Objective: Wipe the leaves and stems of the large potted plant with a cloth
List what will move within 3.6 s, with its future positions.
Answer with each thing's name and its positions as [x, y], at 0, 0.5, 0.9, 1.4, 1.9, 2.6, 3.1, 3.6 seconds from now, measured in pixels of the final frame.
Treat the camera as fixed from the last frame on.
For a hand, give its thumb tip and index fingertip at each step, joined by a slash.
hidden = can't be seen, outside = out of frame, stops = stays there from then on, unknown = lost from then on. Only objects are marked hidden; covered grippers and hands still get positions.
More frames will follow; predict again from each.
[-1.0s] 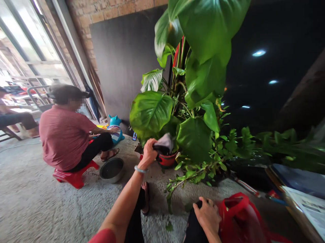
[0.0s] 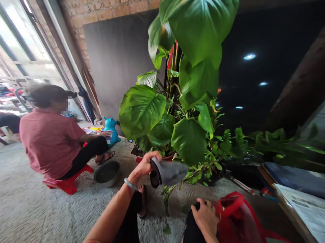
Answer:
grey and yellow cloth with black trim: [167, 173] [162, 174] [166, 145] [143, 145] [154, 148] [171, 152] [178, 159] [169, 184]
left hand: [160, 165]/[158, 165] [155, 172]/[157, 168] [158, 153]/[159, 151] [141, 149]/[141, 147] unknown

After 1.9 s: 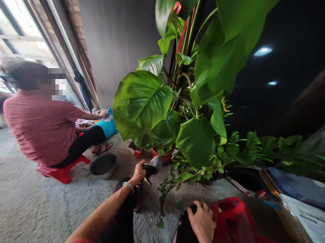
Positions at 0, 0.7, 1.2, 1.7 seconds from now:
grey and yellow cloth with black trim: [153, 145] [172, 152] [178, 159] [167, 185]

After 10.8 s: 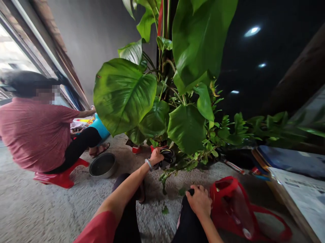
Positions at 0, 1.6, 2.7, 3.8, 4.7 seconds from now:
grey and yellow cloth with black trim: [167, 157] hidden [159, 166] [158, 169] [156, 162]
right hand: [190, 191]/[191, 187] [167, 199]/[173, 187] [180, 191]/[179, 189] [184, 189]/[183, 189] [184, 189]/[183, 189]

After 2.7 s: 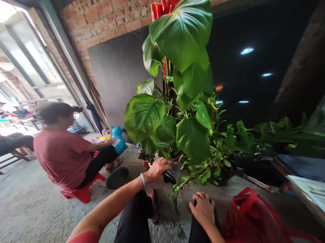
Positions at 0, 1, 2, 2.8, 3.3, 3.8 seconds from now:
grey and yellow cloth with black trim: [171, 172] [171, 177] [169, 172] [179, 166] [175, 178] [175, 176]
left hand: [166, 169]/[171, 167] [168, 171]/[172, 170] [165, 169]/[169, 168] [172, 166]/[177, 164] [168, 177]/[173, 177] [168, 172]/[174, 171]

